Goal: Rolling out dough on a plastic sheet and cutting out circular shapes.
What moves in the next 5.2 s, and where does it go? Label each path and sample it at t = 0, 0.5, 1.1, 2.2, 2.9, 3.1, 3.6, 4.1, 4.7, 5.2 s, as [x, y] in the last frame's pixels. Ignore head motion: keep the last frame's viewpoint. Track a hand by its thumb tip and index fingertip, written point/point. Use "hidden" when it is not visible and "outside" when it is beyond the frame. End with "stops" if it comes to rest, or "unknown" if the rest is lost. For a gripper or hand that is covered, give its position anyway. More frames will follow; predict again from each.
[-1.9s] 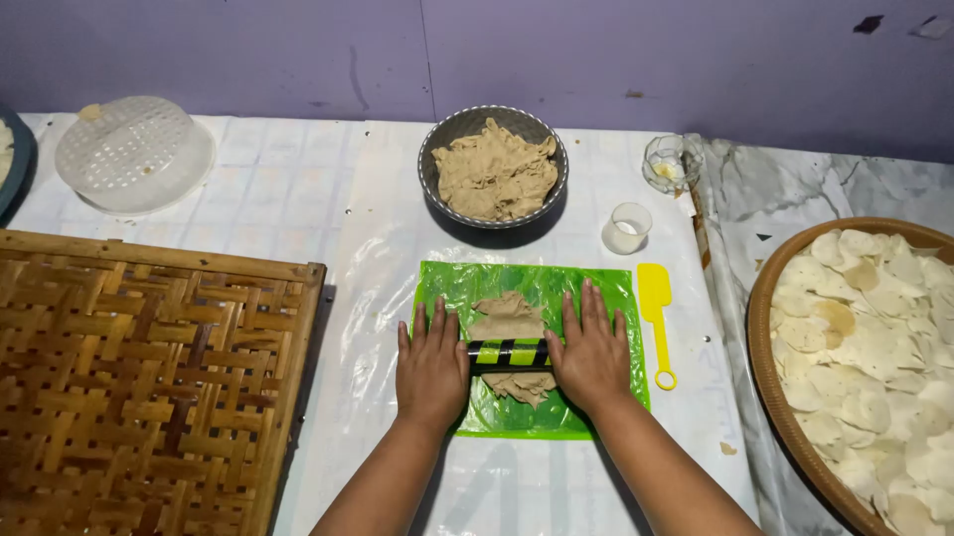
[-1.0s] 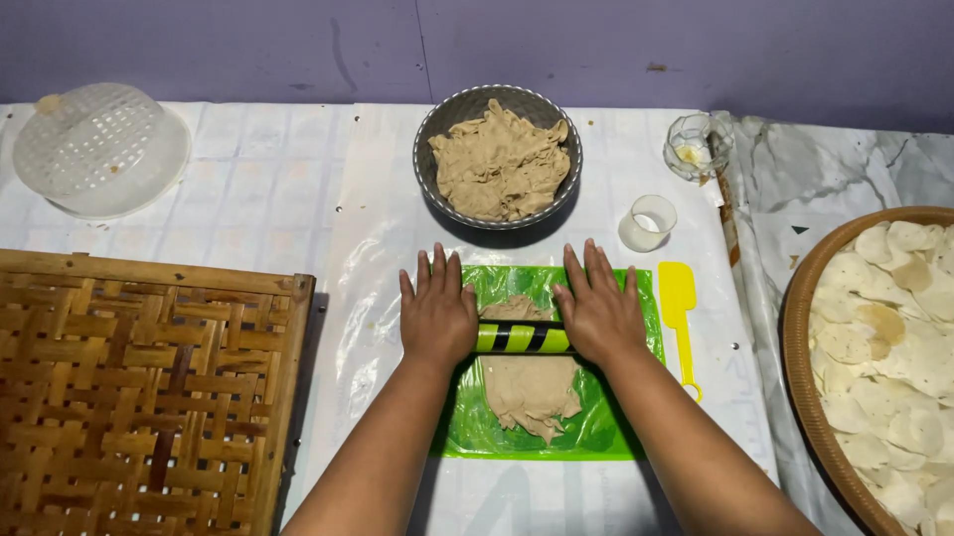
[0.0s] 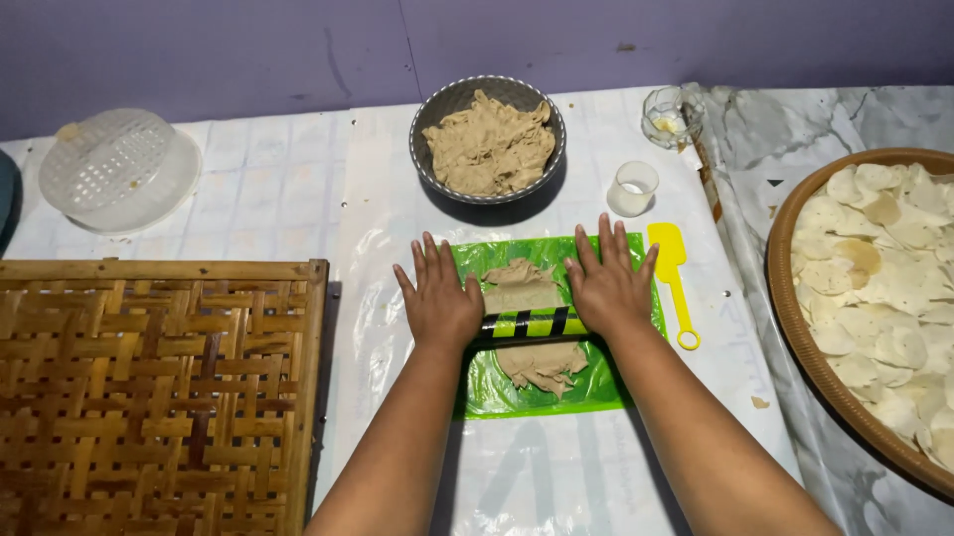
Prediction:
green and black striped rolling pin: [529, 325] [536, 362] [538, 333] [597, 295] [570, 397] [624, 338] [614, 332] [546, 370] [540, 332] [549, 384]
left hand: [472, 279]/[445, 246] [481, 362]/[471, 327] [480, 295]/[466, 270] [547, 405]/[541, 386] [515, 407]/[506, 380] [559, 392]/[543, 346] [506, 329]/[481, 288] [488, 348]/[480, 322] [480, 291]/[472, 253] [499, 381]/[487, 342]
right hand: [566, 257]/[579, 231] [578, 337]/[592, 301] [573, 290]/[579, 256] [634, 355]/[652, 319] [615, 431]/[623, 380] [662, 400]/[688, 360] [661, 385]/[679, 344] [577, 371]/[595, 320] [570, 291]/[580, 261] [584, 388]/[606, 336]

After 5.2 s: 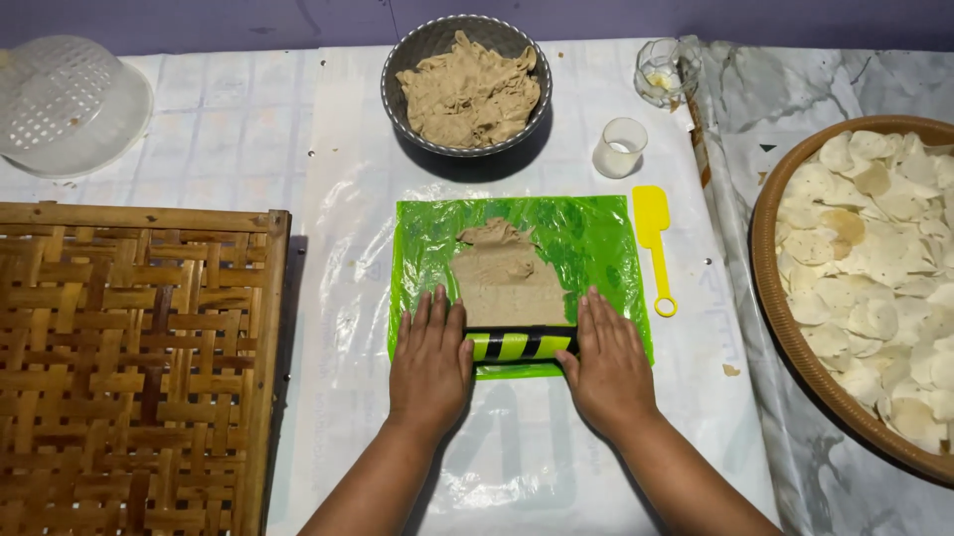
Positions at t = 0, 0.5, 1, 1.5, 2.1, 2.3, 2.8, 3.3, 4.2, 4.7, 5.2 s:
green and black striped rolling pin: [522, 345] [521, 318] [523, 285] [516, 281] [514, 246] [511, 230] [516, 238] [523, 292] [504, 222] [515, 285] [520, 294]
flattened sheet of dough: [507, 292] [513, 296] [508, 298] [503, 296] [504, 280] [504, 280] [511, 293] [501, 282] [504, 263] [506, 272] [507, 272]
gray woven bowl of dough: [467, 85] [467, 85] [466, 90] [482, 74] stops
left hand: [471, 341]/[460, 301] [471, 278]/[458, 251] [433, 167]/[413, 163] [450, 140]/[435, 146] [450, 214]/[445, 191] [450, 189]/[441, 163] [464, 258]/[462, 220] [463, 303]/[449, 264] [468, 194]/[441, 157] [477, 316]/[472, 271] [466, 242]/[441, 211]
right hand: [557, 351]/[583, 299] [548, 288]/[568, 252] [551, 225]/[562, 210] [515, 304]/[541, 251] [517, 225]/[529, 196] [511, 193]/[521, 165] [554, 260]/[549, 224] [531, 320]/[562, 267] [514, 199]/[539, 159] [552, 304]/[545, 263] [544, 232]/[557, 205]

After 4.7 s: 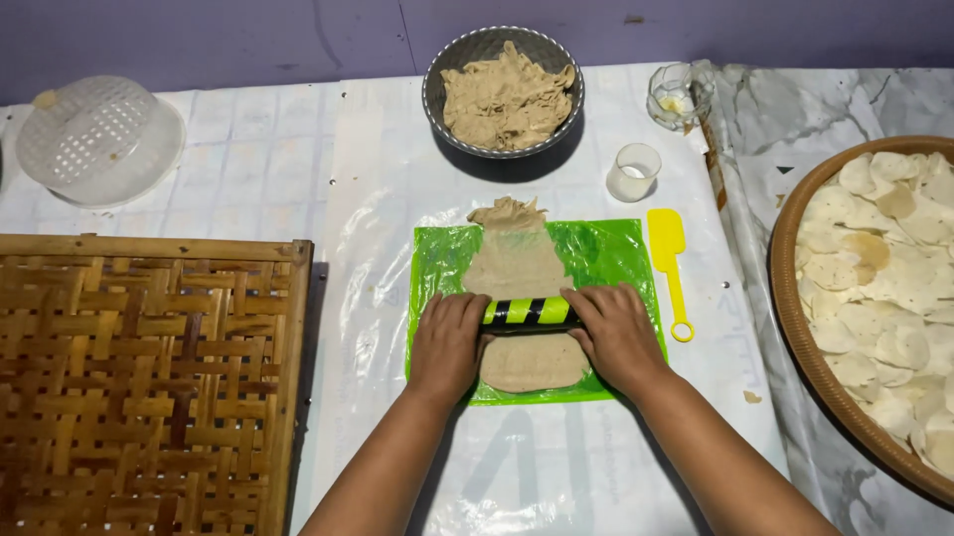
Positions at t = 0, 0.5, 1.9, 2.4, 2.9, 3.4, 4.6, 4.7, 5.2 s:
green and black striped rolling pin: [532, 311] [537, 321] [542, 387] [538, 320] [550, 325] [610, 274] [524, 258] [522, 271] [525, 242]
flattened sheet of dough: [523, 299] [524, 300] [529, 319] [529, 305] [528, 311] [531, 324] [529, 330] [529, 342] [529, 346]
left hand: [493, 342]/[488, 297] [483, 269]/[457, 237] [465, 403]/[477, 369] [499, 285]/[483, 259] [506, 219]/[502, 191] [467, 271]/[469, 236] [488, 242]/[469, 206] [495, 279]/[479, 235] [472, 265]/[470, 223]
right hand: [570, 331]/[562, 290] [561, 258]/[574, 230] [614, 408]/[603, 368] [558, 300]/[586, 262] [593, 368]/[602, 322] [643, 322]/[661, 274] [530, 251]/[545, 215] [549, 286]/[545, 243] [580, 261]/[573, 225]

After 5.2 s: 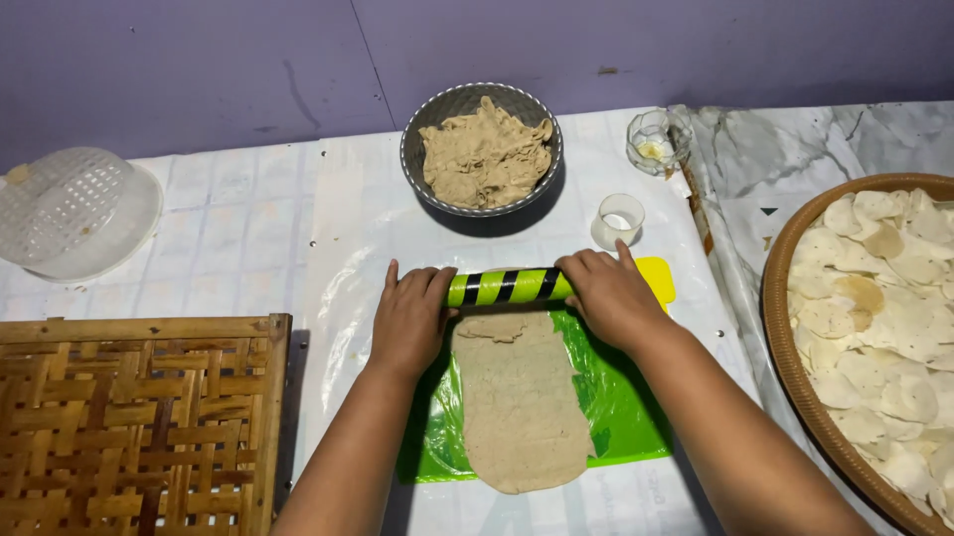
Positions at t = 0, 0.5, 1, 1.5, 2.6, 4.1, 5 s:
green and black striped rolling pin: [511, 286] [507, 333] [504, 288] [508, 265] [495, 313] [494, 288] [503, 363]
flattened sheet of dough: [520, 395] [517, 394] [521, 365] [520, 382] [513, 378] [511, 366] [505, 358]
left hand: [458, 312]/[454, 269] [457, 321]/[444, 291] [458, 241]/[438, 212] [459, 292]/[449, 252] [437, 291]/[434, 254] [449, 262]/[437, 242] [449, 370]/[438, 331]
right hand: [569, 303]/[560, 266] [532, 338]/[563, 292] [531, 248]/[547, 234] [558, 289]/[560, 245] [518, 283]/[548, 247] [518, 267]/[540, 244] [542, 389]/[540, 338]

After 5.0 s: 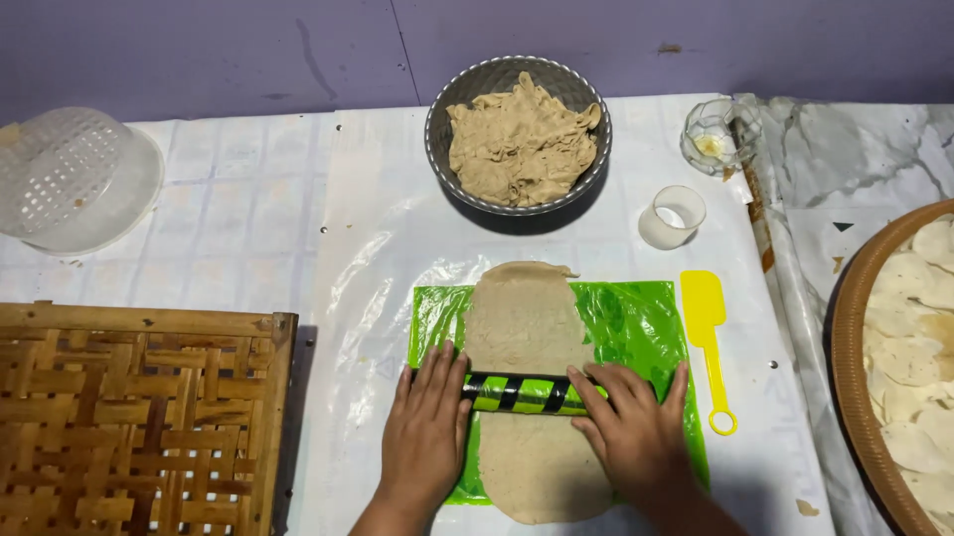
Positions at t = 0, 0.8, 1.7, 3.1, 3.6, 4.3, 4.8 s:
green and black striped rolling pin: [531, 395] [533, 390] [560, 437] [563, 430] [553, 436] [523, 304] [525, 291]
flattened sheet of dough: [534, 390] [542, 397] [547, 397] [551, 402] [541, 420] [542, 420] [542, 406]
left hand: [471, 401]/[460, 355] [479, 411]/[475, 365] [501, 393]/[493, 334] [516, 400]/[496, 355] [484, 468]/[503, 430] [474, 250]/[453, 223] [467, 241]/[445, 209]
right hand: [572, 424]/[574, 369] [585, 414]/[577, 367] [603, 391]/[609, 343] [600, 401]/[610, 355] [618, 470]/[605, 424] [544, 251]/[566, 223] [539, 247]/[572, 218]

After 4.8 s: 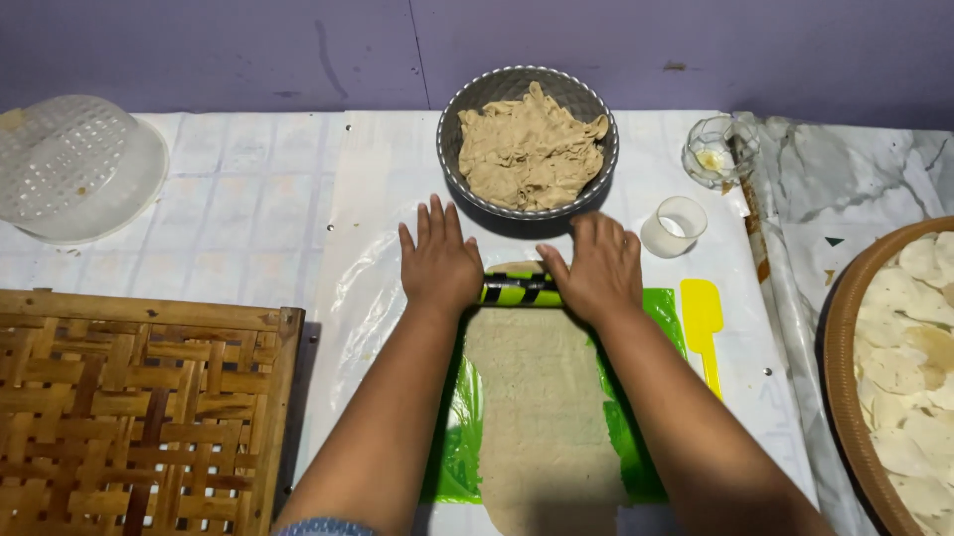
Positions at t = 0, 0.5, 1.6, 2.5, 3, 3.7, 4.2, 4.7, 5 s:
green and black striped rolling pin: [525, 290] [535, 303] [702, 387] [768, 386] [768, 386] [768, 386] [768, 386] [768, 386] [786, 386]
yellow plastic spatula: [707, 348] [707, 348] [707, 348] [652, 391] [558, 523] [597, 328] [563, 275] [699, 356] [703, 364]
small strip of dough: hidden hidden hidden hidden hidden hidden [523, 261] [551, 263] [519, 239]
left hand: [471, 239]/[450, 208] [464, 251]/[440, 208] outside/[551, 489] outside outside outside [486, 413]/[490, 386] [534, 272]/[539, 242] [495, 258]/[496, 242]
right hand: [541, 247]/[573, 221] [569, 334]/[578, 290] [710, 483]/[764, 433] [664, 402]/[651, 380] [577, 527]/[573, 509] [624, 336]/[614, 323] [562, 283]/[566, 276] [696, 366]/[707, 344] [761, 408]/[776, 379]

